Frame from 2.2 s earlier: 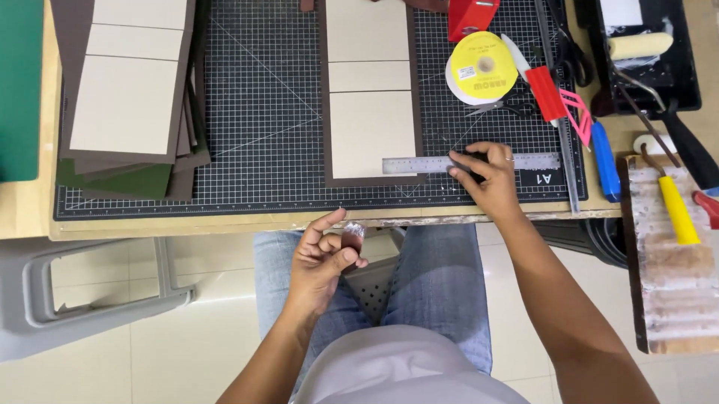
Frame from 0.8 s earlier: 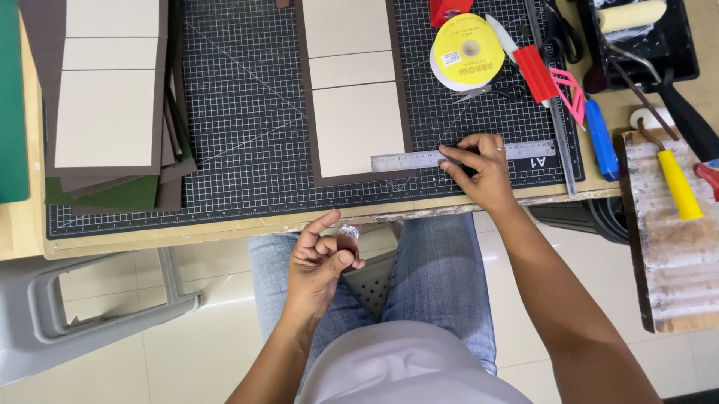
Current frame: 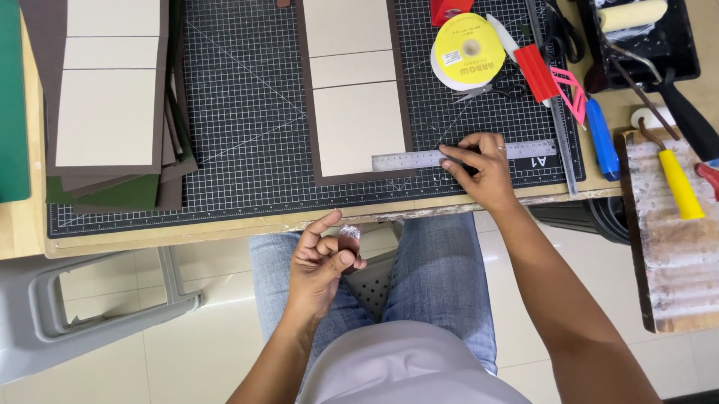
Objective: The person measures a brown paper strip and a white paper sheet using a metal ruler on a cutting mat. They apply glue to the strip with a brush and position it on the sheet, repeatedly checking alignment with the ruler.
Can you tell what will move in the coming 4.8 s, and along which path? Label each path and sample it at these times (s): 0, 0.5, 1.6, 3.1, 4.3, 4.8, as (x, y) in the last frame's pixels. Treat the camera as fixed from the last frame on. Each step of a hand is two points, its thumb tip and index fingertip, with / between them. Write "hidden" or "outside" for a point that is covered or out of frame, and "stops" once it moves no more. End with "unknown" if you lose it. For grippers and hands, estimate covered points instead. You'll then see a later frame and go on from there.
short brown ribbon strip: (349, 245) (360, 232) (360, 233) (367, 205) stops
left hand: (351, 253)/(337, 214) (361, 242)/(349, 201) (354, 229)/(331, 190) (357, 190)/(357, 158) (356, 191)/(360, 155) (348, 185)/(346, 147)
right hand: (446, 162)/(442, 148) (422, 193)/(416, 179) (375, 218)/(379, 219) (370, 190)/(376, 195) (375, 195)/(385, 193) (377, 204)/(389, 198)

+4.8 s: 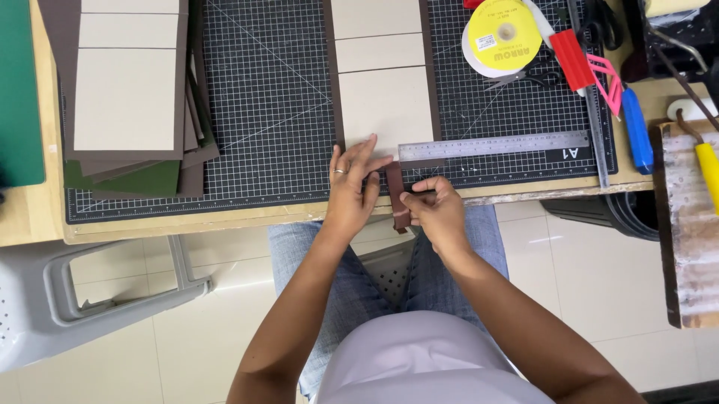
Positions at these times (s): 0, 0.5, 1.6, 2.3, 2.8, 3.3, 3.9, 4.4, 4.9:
left hand: (375, 175)/(375, 136) (382, 168)/(374, 129) (397, 162)/(372, 116) (384, 156)/(368, 118) (381, 175)/(398, 143) (372, 188)/(390, 159) (376, 196)/(393, 166) (375, 186)/(365, 180) (360, 186)/(354, 203)
right hand: (403, 195)/(414, 189) (405, 195)/(414, 190) (404, 194)/(413, 190) (478, 187)/(479, 182) (501, 154)/(506, 142) (500, 154)/(506, 144) (500, 156)/(506, 145) (511, 125)/(523, 112) (491, 146)/(497, 134)

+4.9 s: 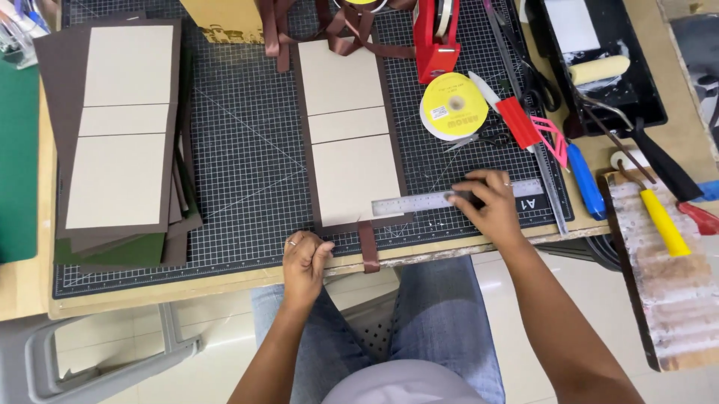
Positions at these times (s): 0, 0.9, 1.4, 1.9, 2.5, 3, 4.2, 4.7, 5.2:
short metal ruler: (456, 198) (459, 170) stops
small piece of clear tape: hidden hidden hidden (442, 60) (415, 113) (382, 176) (367, 220) stops
left hand: (330, 241)/(326, 258) (421, 87)/(415, 42) (436, 55)/(425, 7) (433, 60)/(424, 8) (403, 102)/(412, 95) (373, 180)/(384, 137) (351, 221)/(331, 177) stops
right hand: (451, 197)/(455, 186) (437, 37)/(442, 37) (445, 50)/(446, 52) (442, 58)/(442, 65) (429, 140)/(421, 120) (400, 197)/(385, 184) (378, 214)/(380, 213) stops

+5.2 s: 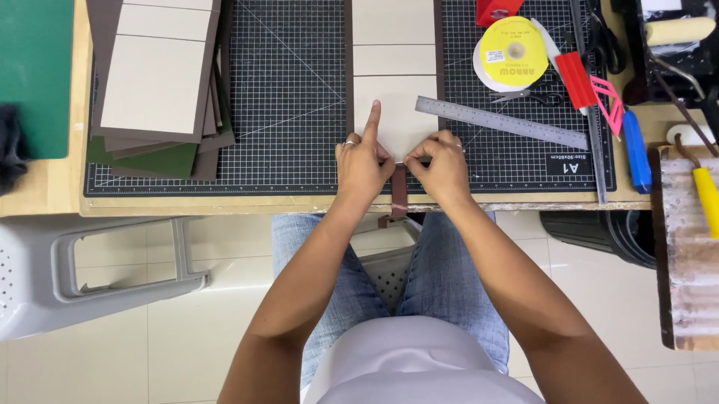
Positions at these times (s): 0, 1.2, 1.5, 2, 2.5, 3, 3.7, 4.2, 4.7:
left hand: (387, 163)/(374, 107) (387, 160)/(352, 108) (386, 159)/(351, 110) (385, 161)/(350, 111) (388, 161)/(350, 110) (382, 159)/(347, 112) (403, 168)/(354, 115) (352, 157)/(323, 121) (321, 158)/(301, 130)
right hand: (410, 160)/(413, 158) (406, 159)/(423, 143) (413, 157)/(426, 142) (412, 158)/(426, 143) (406, 163)/(424, 143) (409, 162)/(425, 140) (501, 130)/(506, 115) stops

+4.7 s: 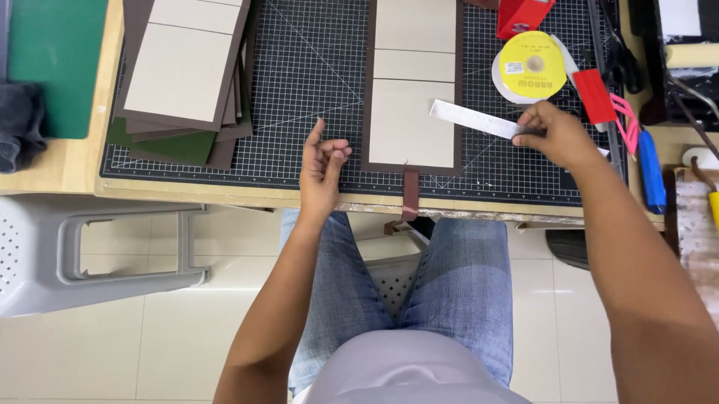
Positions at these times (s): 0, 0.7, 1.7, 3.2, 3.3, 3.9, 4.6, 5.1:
short metal ruler: (518, 132) (470, 159) (469, 163) (458, 163) stops
left hand: (338, 152)/(320, 123) (361, 184)/(357, 153) (409, 214)/(411, 181) (352, 176)/(338, 140) (356, 177)/(339, 140) (360, 173)/(340, 138) stops
right hand: (515, 142)/(521, 127) (469, 158)/(463, 147) (465, 163)/(460, 153) (449, 162)/(442, 153) stops

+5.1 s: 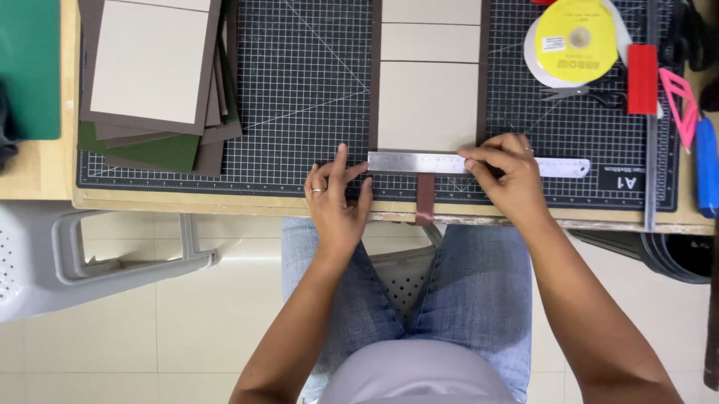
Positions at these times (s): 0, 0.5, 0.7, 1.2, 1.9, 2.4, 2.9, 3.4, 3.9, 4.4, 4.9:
left hand: (368, 180)/(342, 145) (368, 180)/(347, 148) (368, 180)/(348, 148) (366, 178)/(348, 148) (367, 177)/(349, 147) (367, 178)/(349, 147) (366, 180)/(348, 149) (365, 180)/(348, 147) (365, 182)/(348, 148) (379, 169)/(369, 130) (426, 96)/(448, 112)

